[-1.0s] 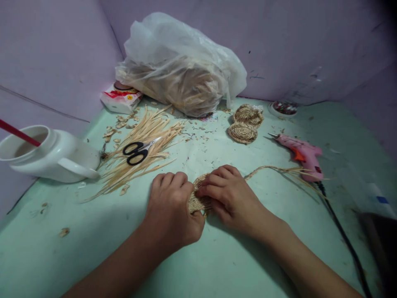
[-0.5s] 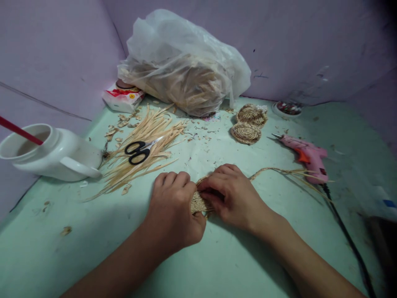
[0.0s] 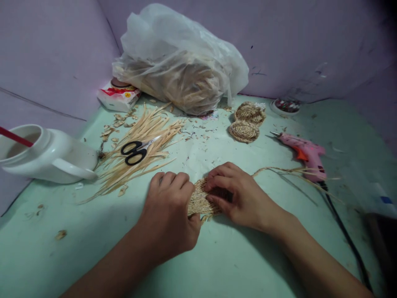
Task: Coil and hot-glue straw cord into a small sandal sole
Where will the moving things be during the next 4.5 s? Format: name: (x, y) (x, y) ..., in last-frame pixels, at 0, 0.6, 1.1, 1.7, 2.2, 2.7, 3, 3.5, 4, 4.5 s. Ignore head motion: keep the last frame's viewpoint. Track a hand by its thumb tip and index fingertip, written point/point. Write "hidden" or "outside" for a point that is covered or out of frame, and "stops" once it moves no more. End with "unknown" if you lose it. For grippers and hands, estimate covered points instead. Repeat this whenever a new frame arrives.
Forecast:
left hand: (193, 211)/(194, 200) (192, 209)/(195, 198) (192, 209)/(195, 195) (192, 208)/(196, 194) (192, 209)/(195, 194) (192, 210)/(195, 194) (192, 210)/(195, 195) (192, 211)/(194, 195) (193, 211)/(195, 194) (180, 185)/(178, 165)
right hand: (213, 196)/(206, 194) (215, 196)/(207, 195) (215, 191)/(208, 189) (215, 191)/(208, 189) (208, 192)/(205, 190) (213, 195)/(202, 194) (208, 207)/(197, 212) (226, 197)/(203, 194) (267, 210)/(251, 203) (272, 218)/(249, 209)

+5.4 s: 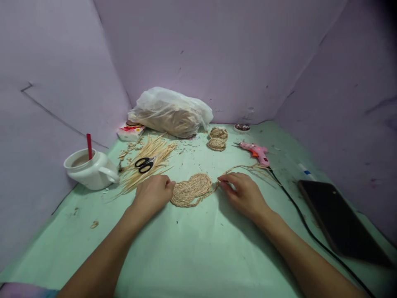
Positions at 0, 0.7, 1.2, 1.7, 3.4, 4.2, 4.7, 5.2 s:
coiled straw sandal sole with trailing cord: (191, 190) (188, 182) (217, 143) (232, 161) (228, 193) (228, 201) (234, 207) (241, 215)
left hand: (172, 182)/(170, 190) (182, 174)/(188, 173) (186, 145)/(184, 147) (222, 181)/(219, 179) (188, 177)/(197, 171) (136, 163)/(138, 167) (122, 123)/(114, 105) (146, 167)/(147, 166)
right hand: (225, 182)/(218, 181) (197, 185)/(187, 171) (215, 137)/(214, 134) (236, 150)/(237, 146) (242, 173)/(235, 181) (237, 181)/(234, 184) unknown

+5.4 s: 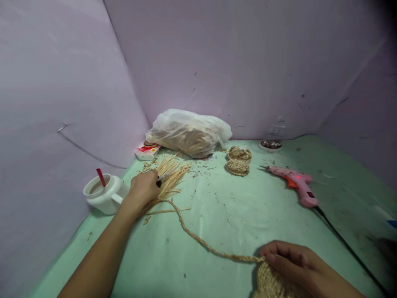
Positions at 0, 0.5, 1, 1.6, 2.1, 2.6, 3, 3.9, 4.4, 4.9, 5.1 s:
coiled straw sandal sole with trailing cord: (274, 285) (276, 283) (265, 267) (264, 259) (261, 267) (261, 262) (264, 261) (263, 262) stops
black-handled scissors: (159, 180) (150, 154) (178, 167) (224, 252) (241, 247) (237, 248) stops
left hand: (156, 187)/(157, 184) (154, 162)/(149, 148) (180, 161)/(175, 156) (217, 265)/(231, 247) (240, 262)/(253, 271) (230, 263)/(240, 261) (235, 274)/(240, 260) (238, 265)/(252, 266) (238, 263)/(250, 269) (240, 265)/(252, 268) (241, 265)/(253, 268)
right hand: (261, 250)/(258, 263) (261, 247)/(258, 262) (266, 233)/(261, 234) (277, 228)/(267, 226) (270, 236)/(260, 237) (267, 234)/(260, 241) (269, 233)/(261, 237) stops

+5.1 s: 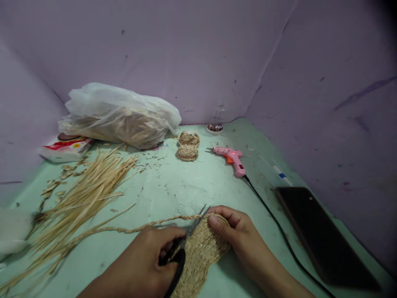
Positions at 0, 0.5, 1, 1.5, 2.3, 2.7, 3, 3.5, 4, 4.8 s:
coiled straw sandal sole with trailing cord: (201, 251) (201, 249) (201, 249) (205, 245) (207, 256) (206, 257) (202, 230) (201, 229) (202, 229) (212, 256)
black-handled scissors: (182, 245) (182, 244) (180, 244) (175, 245) (182, 245) (183, 247) (176, 235) (174, 233) (174, 233) (188, 247)
left hand: (183, 265)/(197, 259) (185, 262)/(196, 258) (183, 261)/(190, 264) (179, 263)/(189, 254) (181, 267)/(194, 265) (192, 267)/(202, 258) (194, 239)/(187, 221) (191, 237)/(185, 220) (192, 235)/(184, 219) (193, 270)/(198, 274)
right hand: (208, 216)/(204, 221) (208, 215)/(204, 219) (210, 213)/(205, 215) (217, 210)/(212, 208) (209, 220)/(203, 218) (212, 215)/(203, 209) (214, 217)/(205, 195) (214, 232)/(203, 196) (217, 238)/(202, 196) (203, 206)/(202, 207)

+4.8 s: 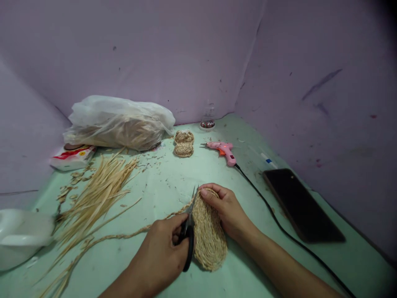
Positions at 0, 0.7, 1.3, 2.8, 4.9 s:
coiled straw sandal sole with trailing cord: (208, 228) (208, 228) (207, 228) (204, 221) (186, 195)
left hand: (194, 240)/(198, 242) (196, 242)/(205, 239) (194, 241)/(199, 245) (194, 232)/(188, 234) (165, 179)/(165, 185)
right hand: (198, 190)/(198, 192) (198, 190)/(198, 193) (198, 191)/(198, 193) (206, 186)/(198, 188) (168, 183)/(168, 165)

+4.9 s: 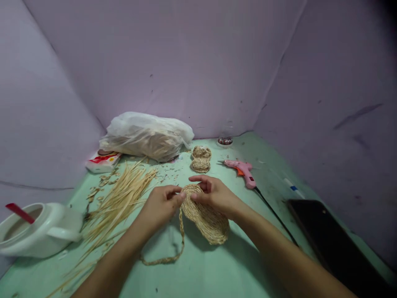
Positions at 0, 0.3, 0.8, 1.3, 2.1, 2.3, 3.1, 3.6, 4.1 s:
coiled straw sandal sole with trailing cord: (205, 215) (177, 174) (164, 176) (175, 185) (181, 195) (183, 199) (184, 196) (185, 200) (185, 202)
left hand: (186, 196)/(185, 201) (164, 172)/(162, 176) (150, 173)/(146, 174) (159, 182)/(155, 185) (164, 188)/(158, 190) unknown
right hand: (189, 199)/(188, 181) (219, 181)/(227, 184) (183, 221)/(184, 211) (213, 203)/(212, 205) (219, 218)/(215, 212) (222, 212)/(220, 217) (225, 225)/(224, 230) (227, 226)/(225, 230) (224, 224)/(221, 228)

